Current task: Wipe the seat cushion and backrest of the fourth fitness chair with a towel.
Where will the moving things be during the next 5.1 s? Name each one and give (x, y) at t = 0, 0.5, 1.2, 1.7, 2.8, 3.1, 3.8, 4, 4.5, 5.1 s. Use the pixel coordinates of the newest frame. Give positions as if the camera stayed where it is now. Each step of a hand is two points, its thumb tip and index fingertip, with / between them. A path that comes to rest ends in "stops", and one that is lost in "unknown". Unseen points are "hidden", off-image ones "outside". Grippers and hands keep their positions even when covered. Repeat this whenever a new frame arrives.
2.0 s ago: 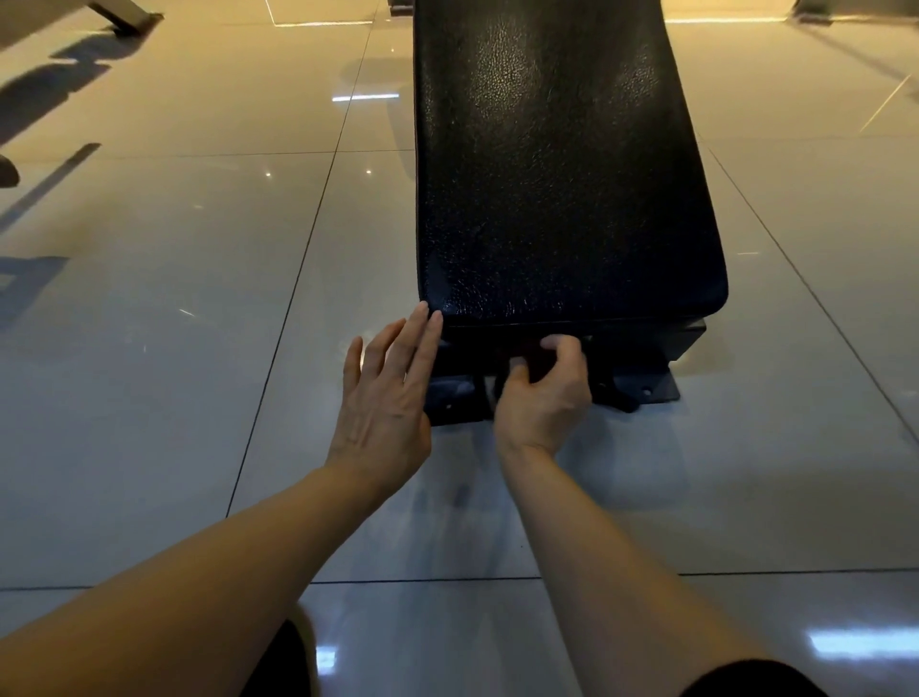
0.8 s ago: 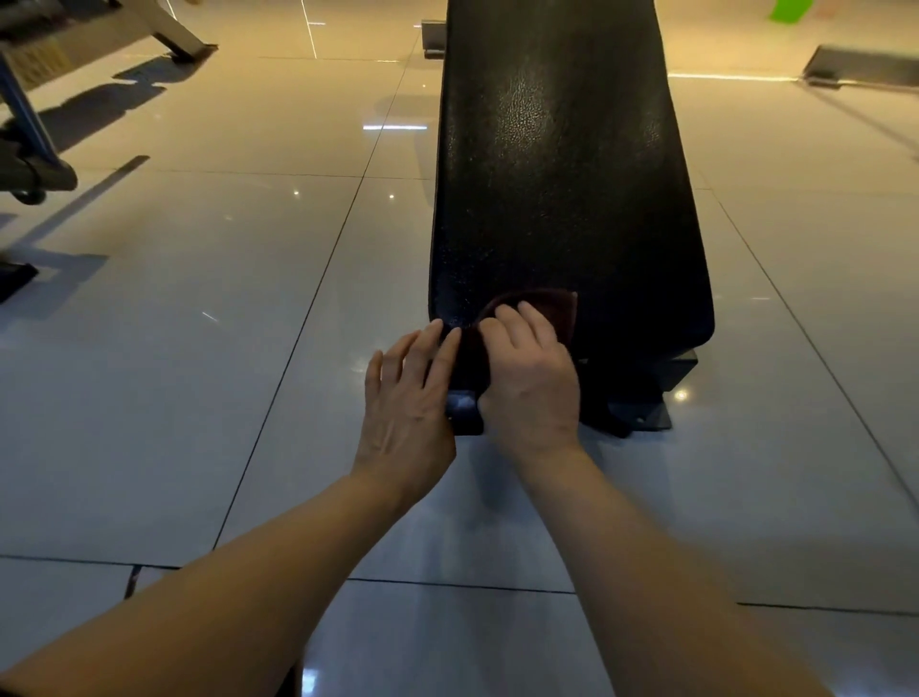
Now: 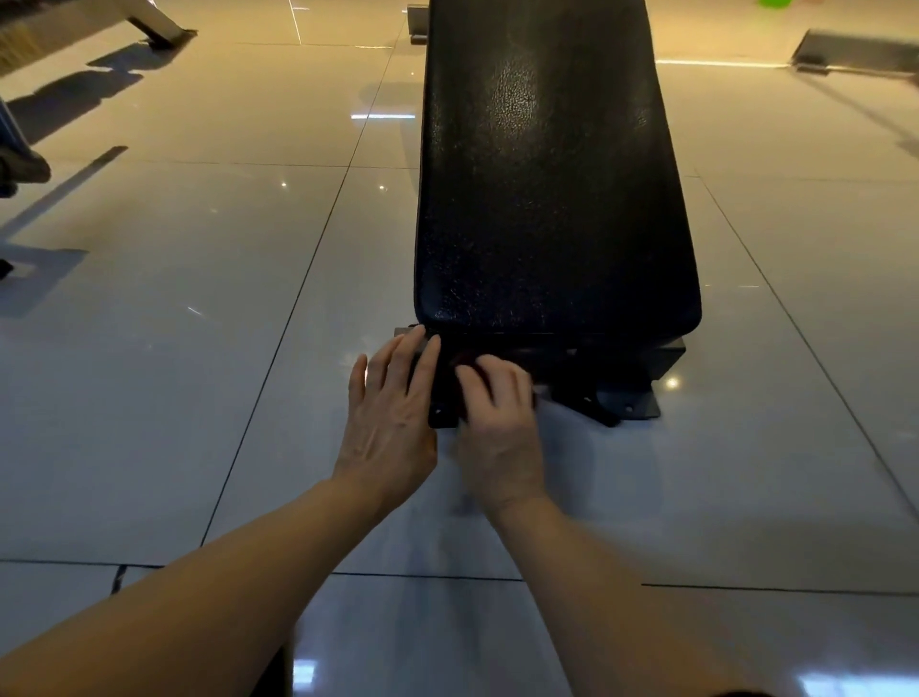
dark red towel: (485, 368) (576, 359) (746, 413) (837, 327) (706, 272) (690, 273) (701, 290) (700, 224) (706, 227) (724, 287)
left hand: (421, 423)/(432, 338) (465, 413)/(491, 329) (690, 434)/(679, 332) (801, 392)/(758, 308) (734, 309)/(682, 260) (734, 298)/(681, 258) (732, 311)/(681, 268) (738, 336)/(685, 274) (732, 339)/(682, 281) (741, 317)/(682, 278)
right hand: (470, 406)/(466, 368) (523, 371)/(523, 350) (797, 447)/(765, 390) (869, 341)/(817, 302) (711, 275)/(686, 252) (703, 273)/(674, 251) (703, 290)/(682, 276) (704, 233)/(694, 213) (710, 236)/(695, 219) (724, 298)/(714, 280)

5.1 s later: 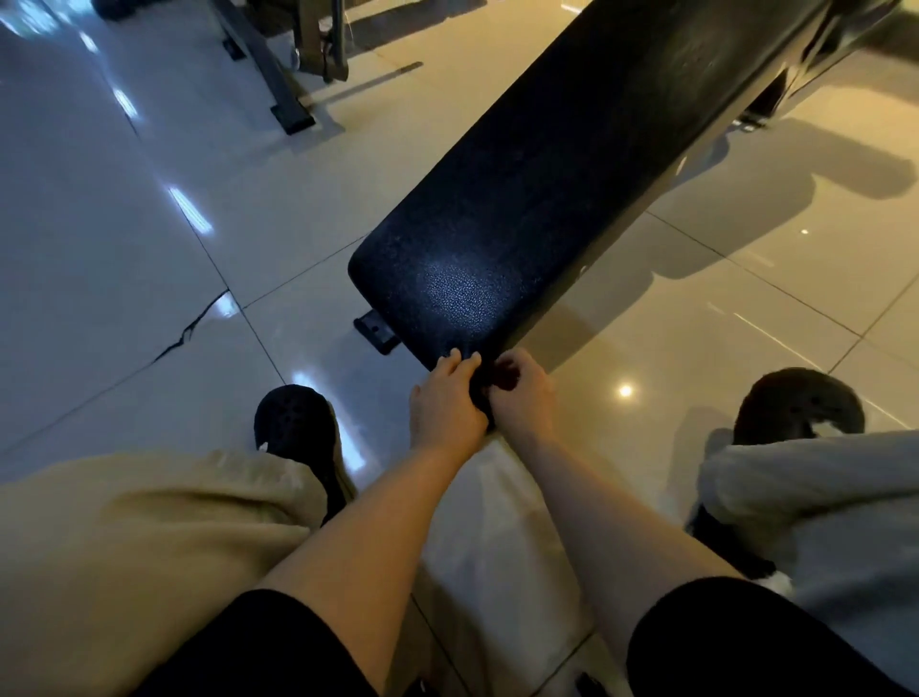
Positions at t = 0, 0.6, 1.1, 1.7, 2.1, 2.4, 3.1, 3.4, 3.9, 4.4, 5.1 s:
dark red towel: (500, 378) (514, 356) (551, 334) (602, 270) (599, 269) (608, 274) (575, 305) (630, 238) (642, 225) stops
left hand: (473, 399)/(471, 347) (479, 402)/(470, 345) (466, 401)/(472, 352) (541, 320)/(544, 275) (543, 303)/(551, 255) (543, 308)/(552, 256) (538, 312)/(551, 256) (531, 316)/(550, 257) (530, 317)/(551, 256) (530, 308)/(552, 267) (612, 229)/(629, 193)
right hand: (493, 385)/(491, 367) (500, 361)/(518, 346) (550, 335)/(567, 326) (581, 265)/(591, 263) (581, 274)/(593, 254) (578, 279)/(585, 261) (559, 311)/(563, 293) (608, 239)/(622, 220) (615, 241)/(641, 206) (611, 242)/(637, 216) (622, 251)/(647, 219)

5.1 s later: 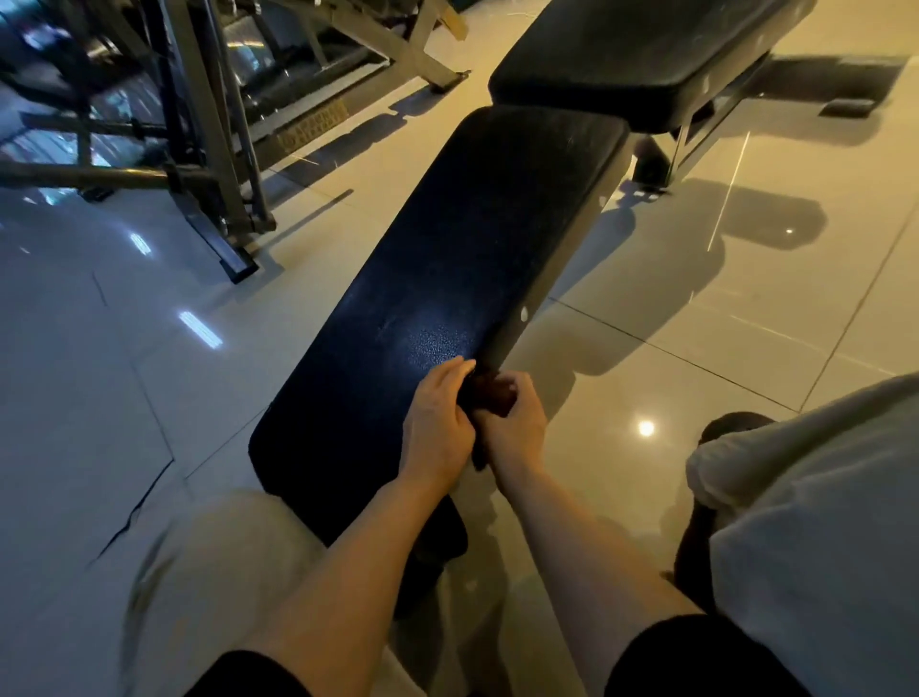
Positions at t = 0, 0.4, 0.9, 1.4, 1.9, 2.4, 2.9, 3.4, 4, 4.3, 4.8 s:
dark red towel: (491, 394) (530, 330) (537, 314) (535, 335) (524, 352) (525, 338) (523, 369) (519, 339) (516, 355) (551, 303) (553, 301)
left hand: (455, 400)/(468, 358) (487, 351)/(488, 309) (490, 347)/(491, 305) (491, 354)/(488, 303) (491, 356)/(489, 306) (490, 360)/(489, 306) (490, 364)/(490, 306) (489, 363)/(489, 308) (486, 366)/(490, 311) (482, 368)/(490, 310) (484, 356)/(493, 309)
right hand: (476, 414)/(487, 384) (510, 344)/(516, 319) (527, 311)/(532, 300) (533, 332)/(533, 320) (509, 361)/(507, 342) (507, 341)/(510, 327) (499, 386)/(494, 375) (505, 362)/(500, 343) (507, 369)/(502, 351) (537, 324)/(527, 296) (522, 318)/(521, 285)

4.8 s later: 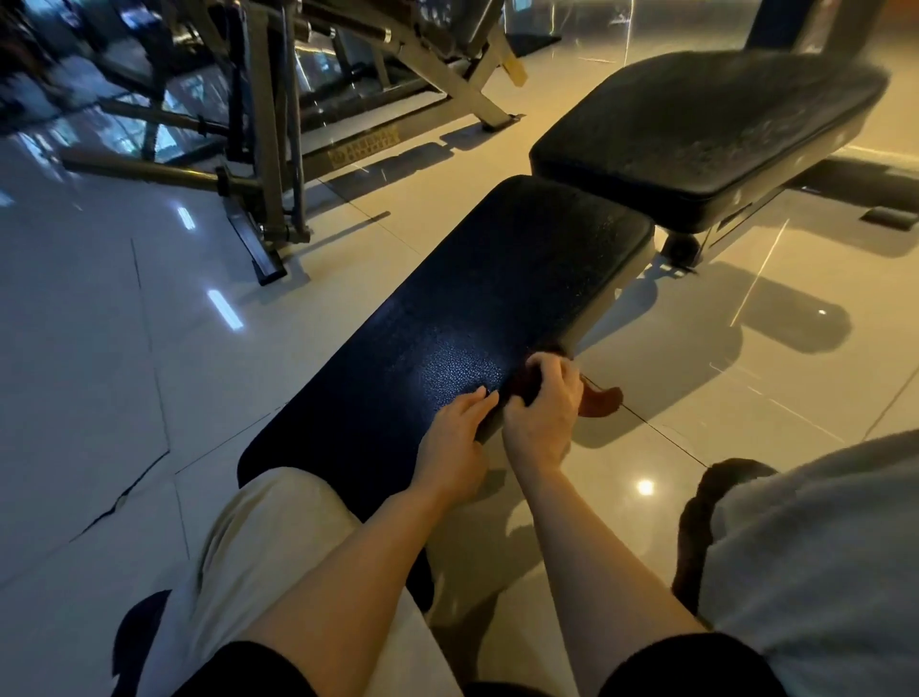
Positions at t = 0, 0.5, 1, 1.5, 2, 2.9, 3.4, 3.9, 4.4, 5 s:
dark red towel: (553, 387) (575, 366) (647, 300) (643, 296) (648, 312) (663, 266) (640, 278) (628, 328) (620, 290) (633, 289)
left hand: (476, 427)/(493, 381) (501, 379)/(514, 353) (570, 335)/(571, 295) (580, 334)/(573, 290) (585, 339)/(574, 292) (588, 337)/(571, 286) (594, 335)/(579, 292) (596, 345)/(581, 291) (593, 336)/(577, 286) (596, 339)/(578, 283)
right hand: (520, 396)/(523, 365) (535, 373)/(544, 348) (601, 307)/(622, 271) (611, 309)/(625, 268) (600, 333)/(604, 299) (635, 279)/(636, 248) (640, 286)/(637, 262) (620, 346)/(609, 327) (629, 291)/(617, 278) (629, 301)/(618, 285)

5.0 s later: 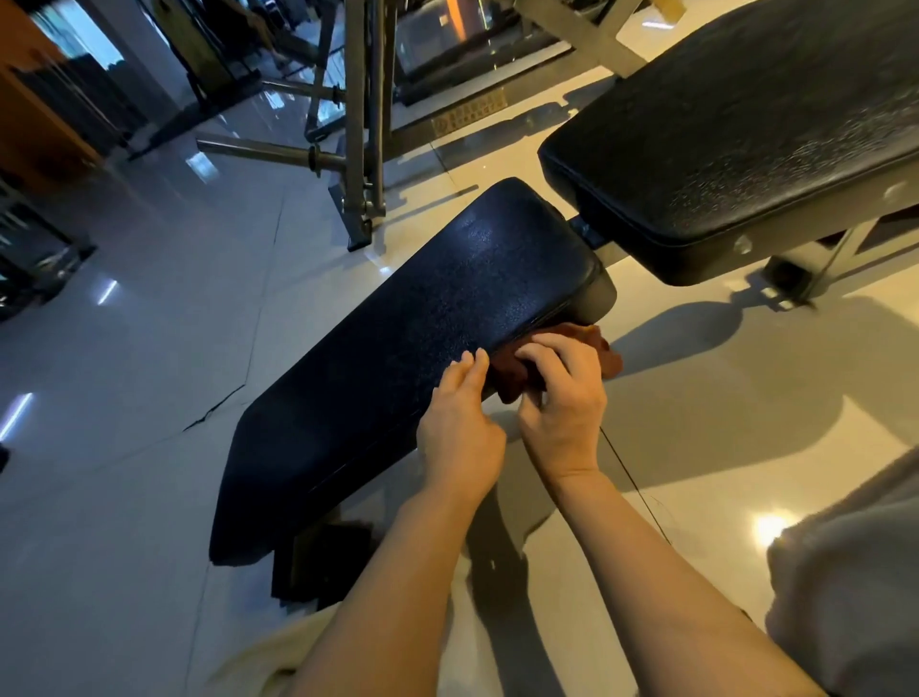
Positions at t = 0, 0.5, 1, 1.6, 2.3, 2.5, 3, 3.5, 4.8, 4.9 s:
dark red towel: (543, 356) (558, 350) (575, 337) (577, 347) (537, 382) (534, 352) (529, 364) (554, 358) (513, 389) (531, 379)
left hand: (475, 409)/(476, 337) (477, 411)/(477, 337) (481, 405)/(474, 331) (483, 394)/(474, 327) (481, 394)/(474, 322) (482, 394)/(472, 322) (478, 395)/(476, 324) (518, 379)/(477, 325) (473, 389)/(473, 326) (473, 391)/(474, 326)
right hand: (532, 370)/(525, 348) (546, 368)/(538, 337) (541, 366)/(537, 341) (520, 376)/(515, 363) (537, 379)/(540, 357) (549, 338)/(548, 303) (544, 353)/(540, 326) (570, 380)/(577, 324) (508, 402)/(510, 370) (538, 384)/(545, 354)

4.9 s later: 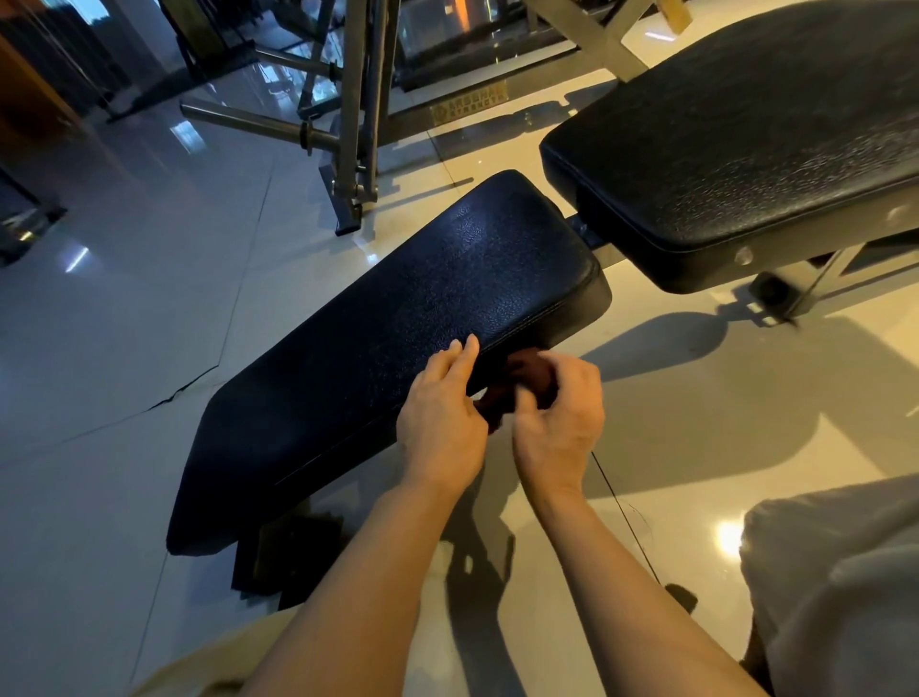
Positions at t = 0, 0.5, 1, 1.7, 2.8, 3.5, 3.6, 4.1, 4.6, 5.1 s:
dark red towel: (520, 379) (529, 364) (560, 340) (567, 349) (709, 273) (708, 275) (705, 277) (725, 281) (758, 277) (758, 278)
left hand: (460, 389)/(465, 321) (465, 387)/(465, 319) (480, 366)/(487, 321) (554, 329)/(565, 278) (660, 265)/(704, 202) (654, 275)/(700, 205) (652, 272)/(704, 207) (658, 284)/(708, 203) stops
right hand: (527, 385)/(536, 355) (541, 366)/(555, 333) (589, 324)/(600, 298) (546, 344)/(547, 319) (697, 285)/(742, 243) (701, 278)/(713, 256) (694, 283)/(705, 266) (738, 272)/(775, 234) (783, 264)/(816, 242) (792, 262)/(797, 240)

